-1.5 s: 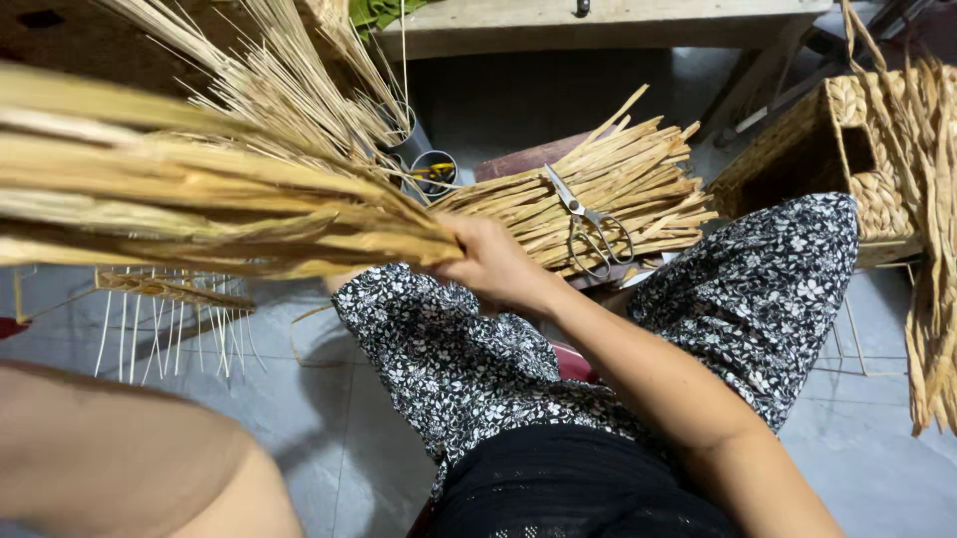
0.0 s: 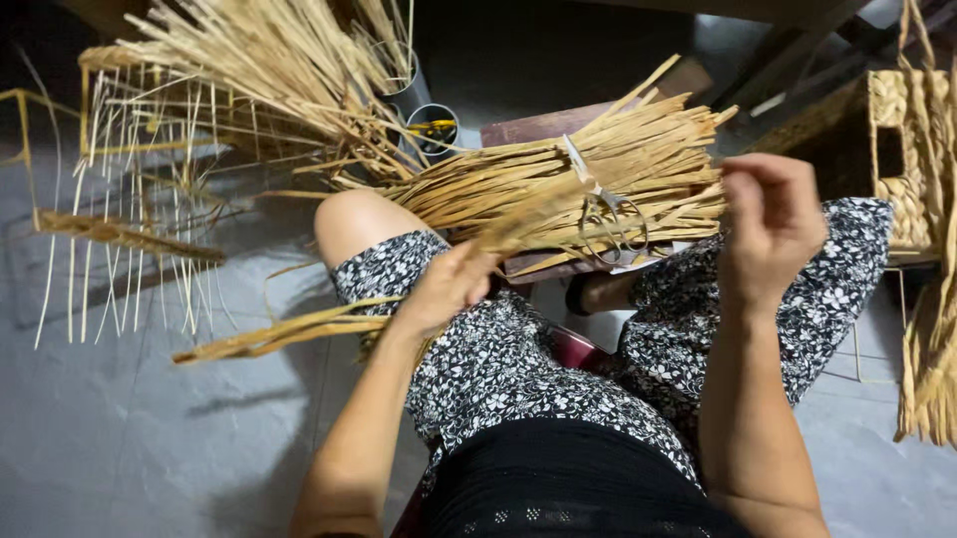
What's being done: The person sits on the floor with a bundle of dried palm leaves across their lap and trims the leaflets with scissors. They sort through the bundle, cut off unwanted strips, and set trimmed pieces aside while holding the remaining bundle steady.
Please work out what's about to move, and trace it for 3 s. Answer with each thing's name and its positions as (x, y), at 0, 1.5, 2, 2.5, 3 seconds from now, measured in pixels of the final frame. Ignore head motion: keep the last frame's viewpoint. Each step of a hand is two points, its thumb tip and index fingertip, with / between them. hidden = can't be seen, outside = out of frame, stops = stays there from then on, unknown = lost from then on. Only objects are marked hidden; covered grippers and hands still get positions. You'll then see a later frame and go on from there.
small bundle of dried palm leaves: (441, 276) (426, 232) (427, 233) (422, 228) (437, 229)
metal scissors: (601, 206) (567, 278) (564, 230) (634, 225) (584, 293)
left hand: (495, 258)/(507, 256) (414, 238)/(455, 234) (419, 251)/(457, 249) (421, 248)/(438, 258) (441, 259)/(449, 266)
right hand: (710, 183)/(714, 169) (585, 290)/(544, 272) (569, 249)/(548, 226) (618, 243)/(614, 220) (569, 332)/(575, 273)

